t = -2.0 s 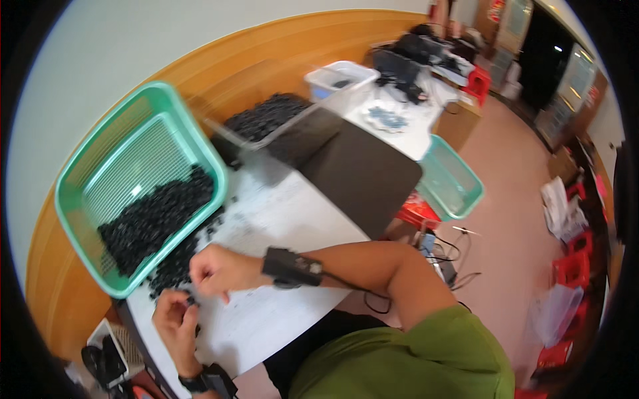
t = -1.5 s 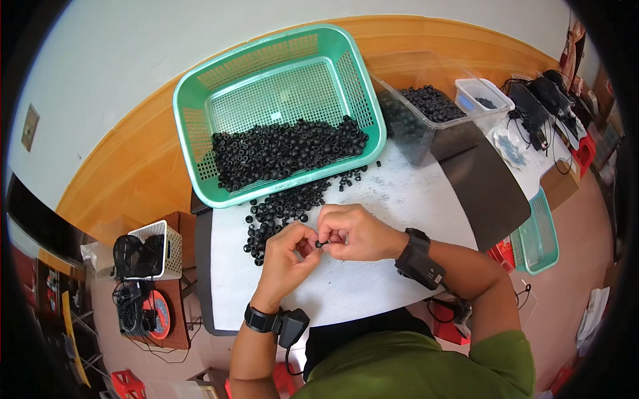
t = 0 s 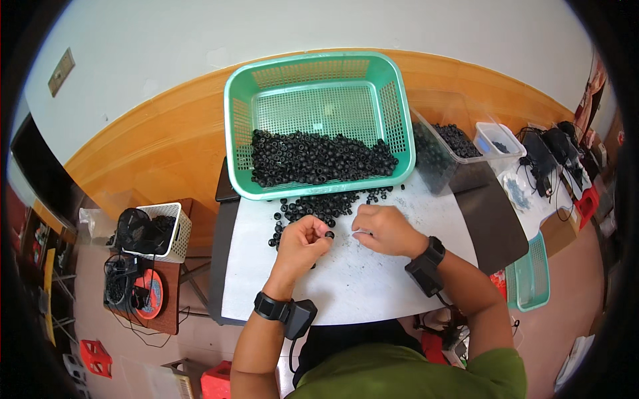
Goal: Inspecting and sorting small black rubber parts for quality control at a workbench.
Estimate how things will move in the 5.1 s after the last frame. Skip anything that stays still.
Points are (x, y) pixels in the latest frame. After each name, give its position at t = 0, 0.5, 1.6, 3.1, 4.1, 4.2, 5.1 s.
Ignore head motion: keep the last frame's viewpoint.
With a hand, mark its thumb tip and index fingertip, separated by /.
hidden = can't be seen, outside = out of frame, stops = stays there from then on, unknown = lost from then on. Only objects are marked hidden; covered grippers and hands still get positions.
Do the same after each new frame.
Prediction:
black rubber ring: (329, 234) (337, 235) (341, 236) (351, 246) hidden hidden hidden
left hand: (330, 241)/(326, 235) (338, 241)/(335, 234) (341, 242)/(340, 234) (354, 250)/(354, 244) (267, 208)/(277, 210) (268, 208)/(279, 212) (345, 248)/(347, 238)
right hand: (362, 236)/(362, 232) (352, 228)/(350, 224) (367, 236)/(367, 233) (359, 253)/(362, 248) (343, 246)/(344, 242) (337, 240)/(336, 236) (422, 210)/(423, 209)

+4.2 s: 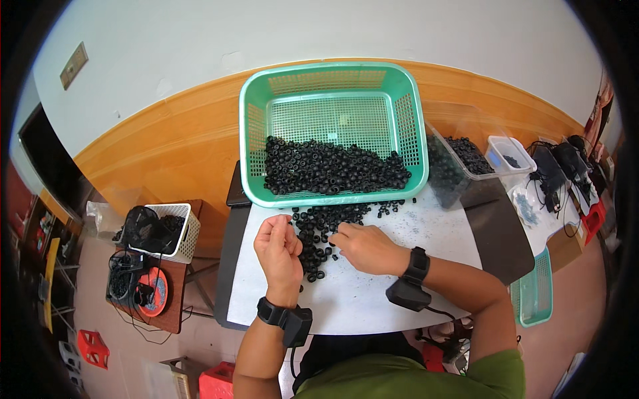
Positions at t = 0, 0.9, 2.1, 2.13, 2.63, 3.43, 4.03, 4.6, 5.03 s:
left hand: (280, 216)/(289, 220) (353, 258)/(357, 249) (360, 252)/(359, 256) (361, 252)/(359, 256) (361, 252)/(359, 261) (353, 255)/(359, 245) (358, 259)/(364, 244) (358, 263)/(365, 252) (359, 262)/(367, 253)
right hand: (345, 250)/(345, 246) (431, 224)/(432, 223) (372, 255)/(373, 253) (371, 255)/(373, 254) (372, 262)/(373, 255) (379, 243)/(382, 243) (381, 251)/(381, 252) (372, 260)/(375, 260) (371, 259)/(376, 257)

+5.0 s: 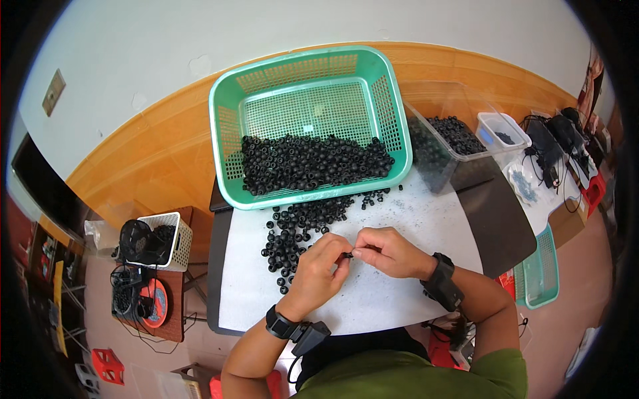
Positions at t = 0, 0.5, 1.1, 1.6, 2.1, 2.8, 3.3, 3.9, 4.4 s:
black rubber ring: (346, 255) (346, 249) (335, 240) (342, 243) (349, 249) (350, 258) (390, 213) hidden hidden
small black insert: hidden hidden hidden (360, 227) (352, 245) hidden hidden hidden hidden
left hand: (345, 259)/(351, 249) (344, 257)/(344, 245) (335, 244)/(335, 234) (342, 248)/(344, 239) (348, 254)/(348, 243) (349, 263)/(347, 244) (336, 246)/(334, 229) (276, 221)/(281, 219) (301, 225)/(305, 222)
right hand: (357, 255)/(362, 253) (363, 236)/(370, 238) (374, 212)/(373, 211) (367, 228)/(366, 226) (360, 250)/(357, 244) (357, 266)/(358, 255) (389, 220)/(397, 212) (368, 227)/(368, 225) (337, 240)/(337, 229)

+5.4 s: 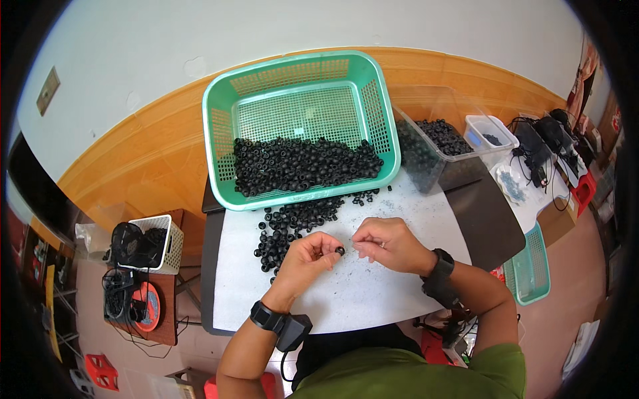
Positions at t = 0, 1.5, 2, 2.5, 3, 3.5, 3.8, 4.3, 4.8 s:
black rubber ring: (339, 250) (334, 246) (339, 247) (340, 249) (340, 252) (340, 255) (340, 251) (350, 234) hidden
left hand: (340, 257)/(342, 247) (337, 251)/(336, 243) (342, 254)/(342, 246) (343, 256)/(345, 247) (343, 256)/(345, 251) (345, 256)/(349, 251) (343, 254)/(345, 251) (329, 242)/(332, 239) (257, 218)/(263, 218)
right hand: (360, 251)/(359, 246) (351, 243)/(350, 237) (354, 245)/(338, 244) (353, 249)/(343, 243) (351, 252)/(345, 245) (346, 262)/(342, 250) (345, 260)/(345, 249) (362, 235)/(368, 231) (430, 156)/(432, 148)

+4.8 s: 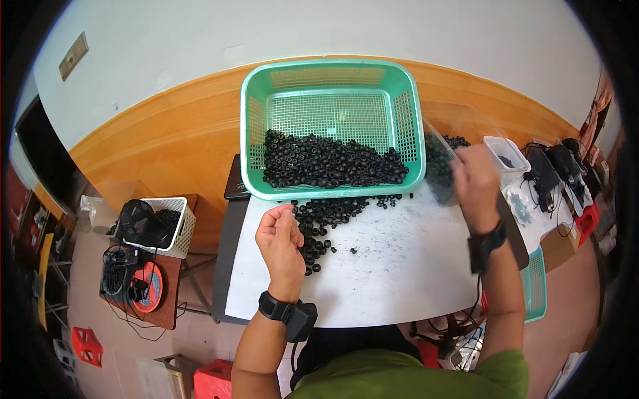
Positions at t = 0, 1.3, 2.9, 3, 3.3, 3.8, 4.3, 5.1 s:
black rubber ring: hidden (340, 232) (347, 240) (347, 240) (352, 241) (358, 243) (355, 242) (360, 245)
left hand: (286, 209)/(292, 210) (342, 238)/(345, 227) (349, 245)/(346, 239) (348, 245)/(346, 239) (352, 247)/(350, 241) (359, 249)/(360, 241) stops
right hand: (452, 168)/(455, 161) (359, 250)/(355, 237) (414, 209)/(416, 211) (412, 210)/(415, 212) (414, 213)/(416, 213) (370, 241)/(367, 234) (367, 247)/(359, 238) (378, 234)/(375, 234)

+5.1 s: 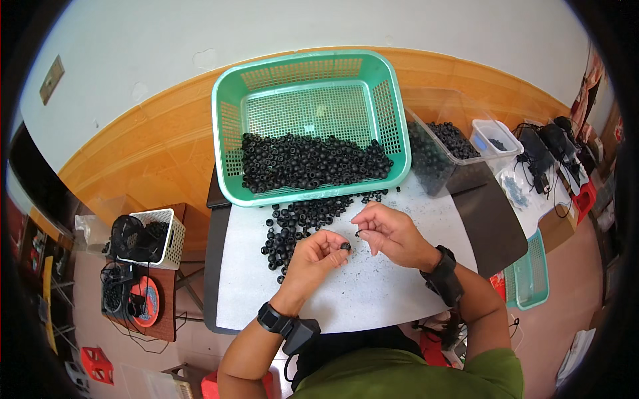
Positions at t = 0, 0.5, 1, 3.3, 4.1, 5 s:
black rubber ring: hidden hidden hidden (340, 250) (345, 247) (319, 231)
small black insert: (358, 233) (352, 247) hidden hidden hidden hidden
left hand: (347, 252)/(346, 244) (351, 256)/(351, 248) (348, 251)/(350, 245) (342, 254)/(344, 248) (346, 253)/(345, 246) (323, 236)/(320, 230)
right hand: (363, 234)/(361, 235) (358, 247)/(353, 245) (350, 256)/(350, 244) (370, 242)/(362, 232) (361, 240)/(363, 235) (345, 244)/(341, 236)

